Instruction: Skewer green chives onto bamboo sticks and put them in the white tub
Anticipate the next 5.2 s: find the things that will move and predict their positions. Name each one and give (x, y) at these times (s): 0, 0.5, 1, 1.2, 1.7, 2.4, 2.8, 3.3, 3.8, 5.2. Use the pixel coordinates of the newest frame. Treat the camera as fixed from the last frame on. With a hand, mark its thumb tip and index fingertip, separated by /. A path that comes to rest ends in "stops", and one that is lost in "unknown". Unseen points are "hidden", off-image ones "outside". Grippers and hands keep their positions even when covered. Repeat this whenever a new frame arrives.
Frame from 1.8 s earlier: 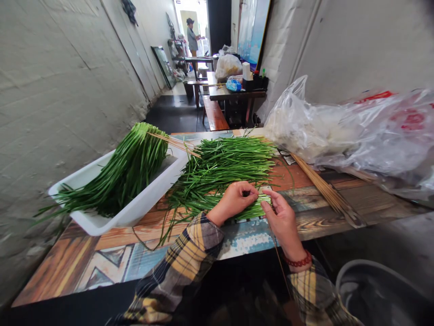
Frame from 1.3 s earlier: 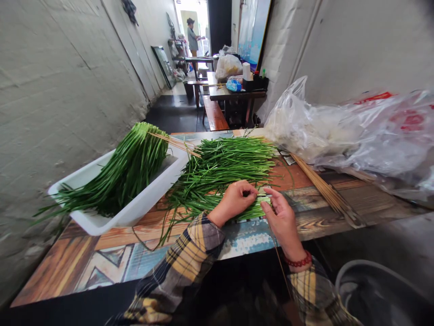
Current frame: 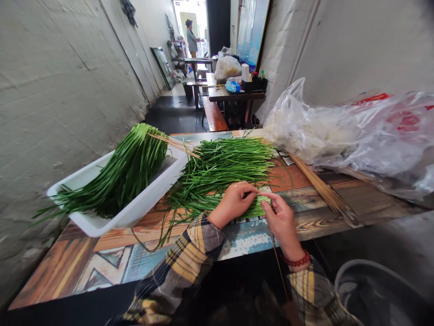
bamboo skewer: (275, 250) (275, 250) (275, 249) (274, 239) (272, 240) (273, 241) (272, 242) (273, 243) (274, 243) (277, 251)
small bunch of green chives: (252, 211) (254, 211) (253, 211) (252, 204) (253, 204) (253, 207) (252, 205) (253, 207) (251, 211) (238, 206)
left hand: (256, 194)/(261, 196) (259, 198)/(260, 204) (261, 199)/(260, 206) (256, 193)/(256, 201) (258, 195)/(258, 200) (260, 197)/(249, 206) (258, 195)/(248, 204) (262, 199)/(249, 207) (261, 201)/(252, 206) (241, 172)/(242, 169)
right hand: (263, 202)/(261, 195) (263, 202)/(261, 197) (262, 201)/(261, 193) (268, 203)/(264, 196) (264, 213)/(259, 214) (263, 211)/(262, 220) (262, 211)/(260, 220) (263, 210)/(264, 222) (264, 203)/(264, 200) (265, 195)/(259, 199)

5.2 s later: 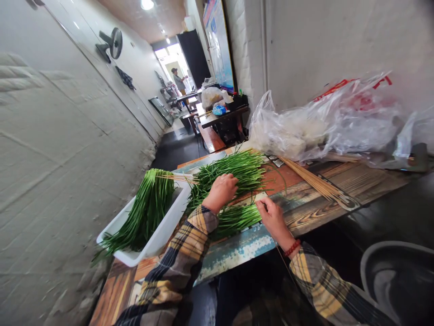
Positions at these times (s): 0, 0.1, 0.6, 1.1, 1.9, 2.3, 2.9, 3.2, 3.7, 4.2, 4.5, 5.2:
bamboo skewer: (279, 250) (280, 250) (279, 247) (279, 251) (276, 259) (274, 258) (273, 254) (275, 258) stops
small bunch of green chives: (239, 217) (240, 217) (241, 217) (242, 219) (242, 226) (244, 227) (247, 224) (245, 224) (246, 226) stops
left hand: (236, 187)/(236, 184) (239, 192)/(240, 183) (224, 187)/(228, 181) (229, 209)/(234, 204) (231, 206)/(234, 207) (241, 208)/(241, 211) (248, 206)/(248, 207) (241, 200)/(244, 201) (249, 208)/(253, 208) stops
right hand: (258, 202)/(256, 207) (258, 202)/(256, 207) (257, 202)/(256, 208) (256, 203)/(256, 209) (257, 212)/(258, 217) (256, 213)/(257, 218) (257, 213)/(252, 211) (259, 212)/(255, 210) (258, 213)/(253, 209) stops

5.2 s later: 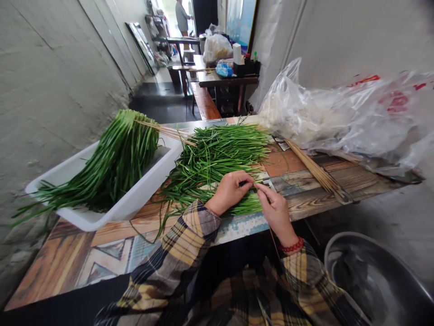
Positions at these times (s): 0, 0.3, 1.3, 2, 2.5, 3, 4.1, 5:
right hand: (260, 192)/(252, 185) (260, 191)/(255, 185) (261, 192)/(260, 191) (261, 192)/(258, 188) (261, 191)/(256, 188) (261, 192)/(255, 186) (260, 192)/(262, 178) (261, 192)/(260, 189)

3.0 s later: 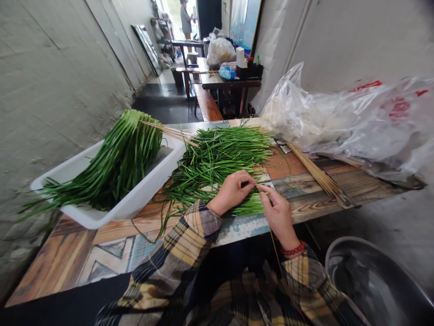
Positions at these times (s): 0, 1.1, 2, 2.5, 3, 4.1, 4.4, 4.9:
right hand: (263, 193)/(257, 188) (262, 194)/(264, 180) (263, 193)/(262, 190) (262, 193)/(259, 187) (263, 193)/(258, 188) (263, 193)/(265, 181) (262, 193)/(262, 186) (260, 198)/(261, 195)

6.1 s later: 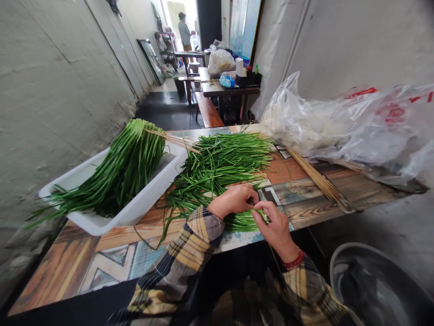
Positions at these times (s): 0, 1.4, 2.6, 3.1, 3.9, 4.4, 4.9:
small bunch of green chives: (242, 221) (245, 217) (245, 213) stops
left hand: (254, 206)/(256, 205) (256, 197)/(256, 197) (257, 191)/(258, 194) (254, 193)/(258, 196) stops
right hand: (256, 211)/(255, 210) (258, 203)/(255, 199) (263, 202)/(258, 195) (263, 201)/(259, 196) (263, 202)/(259, 197) (263, 201)/(263, 195) (263, 201)/(263, 194)

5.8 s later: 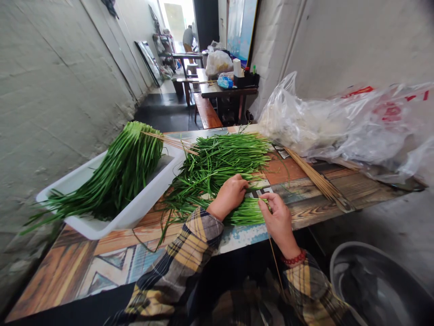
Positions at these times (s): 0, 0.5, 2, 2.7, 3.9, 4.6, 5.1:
left hand: (243, 190)/(249, 191) (244, 190)/(254, 188) (252, 193)/(257, 196) (252, 194)/(258, 197) (243, 182)/(249, 183) (236, 188)/(239, 190) (243, 183)/(248, 182)

